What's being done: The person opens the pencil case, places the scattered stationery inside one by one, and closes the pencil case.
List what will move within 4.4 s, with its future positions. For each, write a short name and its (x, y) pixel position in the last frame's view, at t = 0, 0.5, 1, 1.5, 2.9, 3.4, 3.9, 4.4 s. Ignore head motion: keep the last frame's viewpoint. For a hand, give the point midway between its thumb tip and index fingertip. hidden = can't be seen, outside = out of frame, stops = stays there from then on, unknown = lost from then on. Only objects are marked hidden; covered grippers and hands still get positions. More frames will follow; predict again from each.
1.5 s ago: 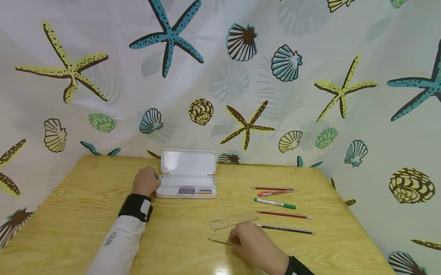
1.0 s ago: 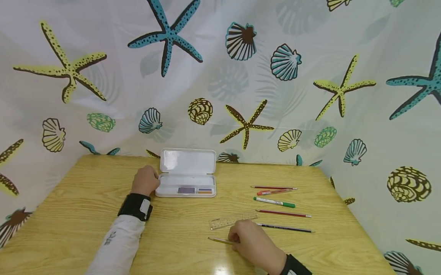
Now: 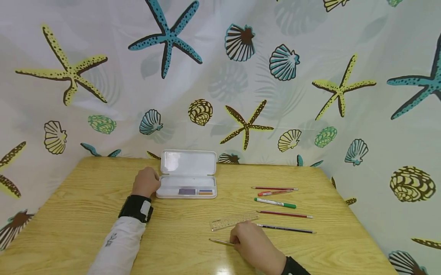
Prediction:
yellow pencil: (231, 244) (231, 244) (229, 240) (229, 223) (198, 181) (189, 172) (184, 172) (180, 177)
right hand: (234, 241) (234, 239) (231, 234) (227, 218) (202, 179) (193, 172) (186, 170) (183, 175)

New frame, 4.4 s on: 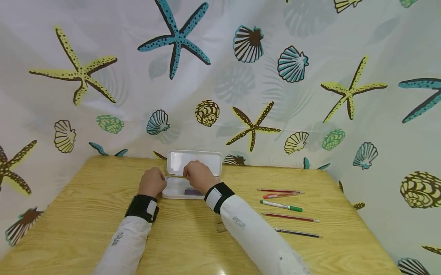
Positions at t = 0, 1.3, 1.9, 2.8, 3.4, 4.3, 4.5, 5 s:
clear plastic ruler: (223, 227) (223, 227) (223, 227) (223, 227) (223, 227) (223, 227) (223, 227) (243, 225)
right hand: (189, 176) (190, 181) (191, 181) (200, 174) (217, 184) (234, 204) (234, 207) (239, 217)

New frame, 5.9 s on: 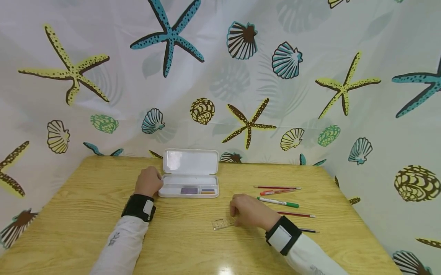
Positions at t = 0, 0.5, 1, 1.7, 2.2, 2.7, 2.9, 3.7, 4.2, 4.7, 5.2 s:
clear plastic ruler: (234, 221) (234, 220) (234, 220) (233, 223) (228, 222) (220, 213) (215, 204) (195, 175) (186, 172) (182, 176) (182, 179)
right hand: (235, 216) (235, 216) (234, 216) (233, 216) (229, 217) (224, 207) (220, 199) (201, 173) (192, 171) (189, 173) (188, 174)

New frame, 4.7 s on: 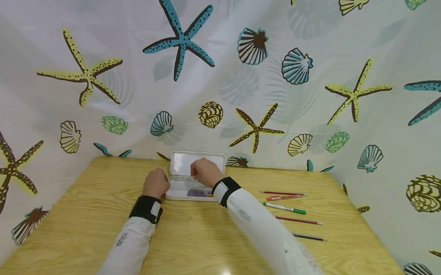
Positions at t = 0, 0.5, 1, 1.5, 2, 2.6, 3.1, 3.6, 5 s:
right hand: (196, 175) (195, 176) (195, 177) (195, 178) (194, 178) (199, 172) (210, 178) (231, 193) (287, 224)

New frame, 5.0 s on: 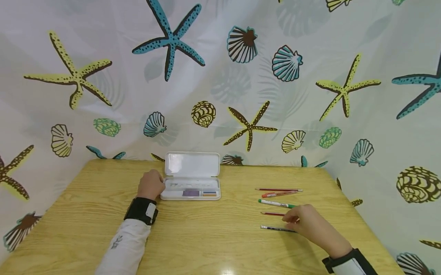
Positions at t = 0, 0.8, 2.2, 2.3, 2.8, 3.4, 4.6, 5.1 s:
dark blue pencil: (287, 230) (290, 229) (290, 230) (290, 230) (288, 224) (269, 208) (220, 182) (206, 179)
right hand: (282, 221) (282, 226) (282, 226) (282, 225) (281, 221) (264, 205) (221, 180) (208, 177)

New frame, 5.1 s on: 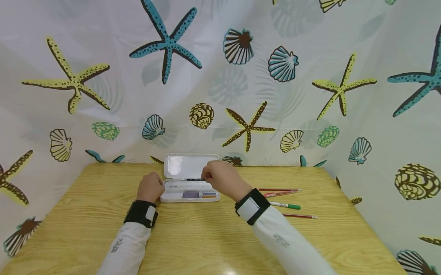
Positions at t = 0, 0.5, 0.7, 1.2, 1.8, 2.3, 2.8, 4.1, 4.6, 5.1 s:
dark blue pencil: (205, 180) (195, 182) (193, 182) stops
right hand: (207, 178) (199, 180) (196, 180) (190, 179) (189, 180) (190, 179) (190, 176) (202, 175) (224, 178) (246, 185)

